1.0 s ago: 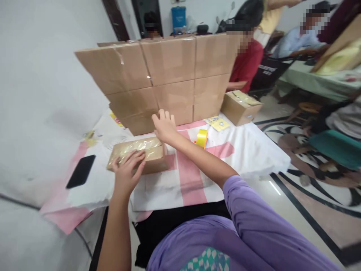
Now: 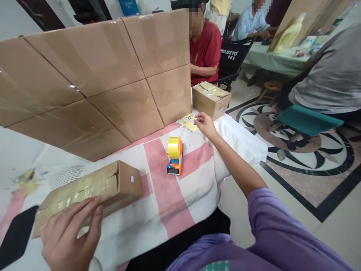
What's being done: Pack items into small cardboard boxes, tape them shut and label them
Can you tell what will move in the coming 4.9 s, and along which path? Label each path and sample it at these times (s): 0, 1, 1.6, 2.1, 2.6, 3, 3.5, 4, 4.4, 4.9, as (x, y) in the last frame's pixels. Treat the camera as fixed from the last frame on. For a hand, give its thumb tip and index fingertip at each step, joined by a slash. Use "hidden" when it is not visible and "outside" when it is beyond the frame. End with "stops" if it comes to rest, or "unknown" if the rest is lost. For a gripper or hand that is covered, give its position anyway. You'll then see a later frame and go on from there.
small taped cardboard box: (90, 197) (86, 205) stops
small white label sticker: (195, 120) (171, 179) (174, 183) (162, 174) (168, 179) (149, 188) (131, 180) stops
left hand: (102, 207)/(103, 196) (166, 178)/(168, 172) (172, 184)/(174, 181) (162, 171)/(165, 172) (164, 174)/(167, 173) (76, 200)/(80, 196) (52, 196)/(53, 194) (57, 196)/(58, 193) (59, 194)/(57, 194) (110, 211)/(114, 207)
right hand: (195, 121)/(194, 119) (174, 177)/(179, 173) (177, 182)/(176, 177) (182, 178)/(183, 176) (171, 177)/(175, 186) (151, 181)/(156, 186) (134, 180)/(134, 184) (135, 185)/(129, 178) (140, 192)/(133, 180) (126, 215)/(123, 201)

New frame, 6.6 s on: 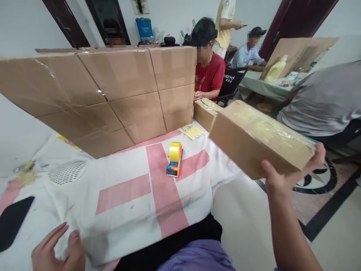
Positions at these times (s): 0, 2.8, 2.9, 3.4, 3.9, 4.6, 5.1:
small taped cardboard box: (259, 139) (216, 124) stops
yellow snack box: (67, 141) (35, 133) (28, 130) (58, 154) (95, 182) (97, 164) (97, 164)
left hand: (89, 238)/(72, 219) (45, 135)/(32, 136) (35, 139)/(21, 140) unknown

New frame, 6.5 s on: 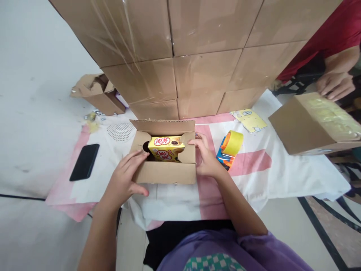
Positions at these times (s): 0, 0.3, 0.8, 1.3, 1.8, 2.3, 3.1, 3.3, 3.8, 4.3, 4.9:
long cardboard box: (165, 153) (164, 149) (164, 152) (165, 156) (165, 156) (165, 156) (165, 156) (167, 157) (164, 168) (167, 152) (167, 145)
tape dispenser with yellow tape: (230, 149) (230, 149) (228, 150) (226, 161) (238, 170) (236, 185) (231, 151) (232, 145) stops
left hand: (148, 193)/(144, 152) (147, 160)/(142, 150) (164, 168)/(162, 148) (206, 183)/(203, 170) (228, 216)/(217, 225) (204, 207)/(200, 208) (157, 179)/(159, 172) (166, 189)/(168, 180) (133, 191)/(117, 167) (139, 166)/(142, 153) (144, 155)/(146, 141)
right hand: (186, 168)/(187, 144) (188, 163)/(193, 129) (229, 152)/(238, 138) (236, 171)/(230, 160) (298, 181)/(266, 181) (288, 190)/(274, 195) (234, 140)/(238, 140) (182, 192)/(183, 183) (125, 146)/(132, 145) (146, 128)/(143, 124) (252, 120)/(249, 120)

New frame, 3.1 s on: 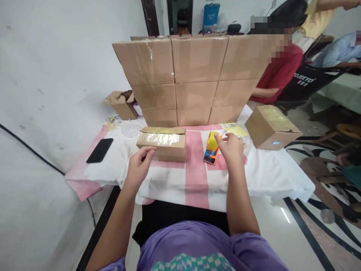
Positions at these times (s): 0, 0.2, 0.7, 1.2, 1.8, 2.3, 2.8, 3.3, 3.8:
small white label sticker: hidden hidden hidden hidden hidden (239, 140) (235, 132) (181, 149) (178, 161)
left hand: (154, 152)/(156, 151) (159, 157)/(161, 156) (137, 161)/(128, 145) (142, 152)/(146, 143) (147, 143)/(150, 134) unknown
right hand: (210, 136)/(214, 138) (168, 152)/(169, 149) (139, 126)/(143, 127) (151, 126)/(150, 122) (232, 129)/(230, 130) (237, 141)/(237, 139) (236, 133)/(234, 134) (184, 152)/(180, 152) (181, 169)/(179, 158)

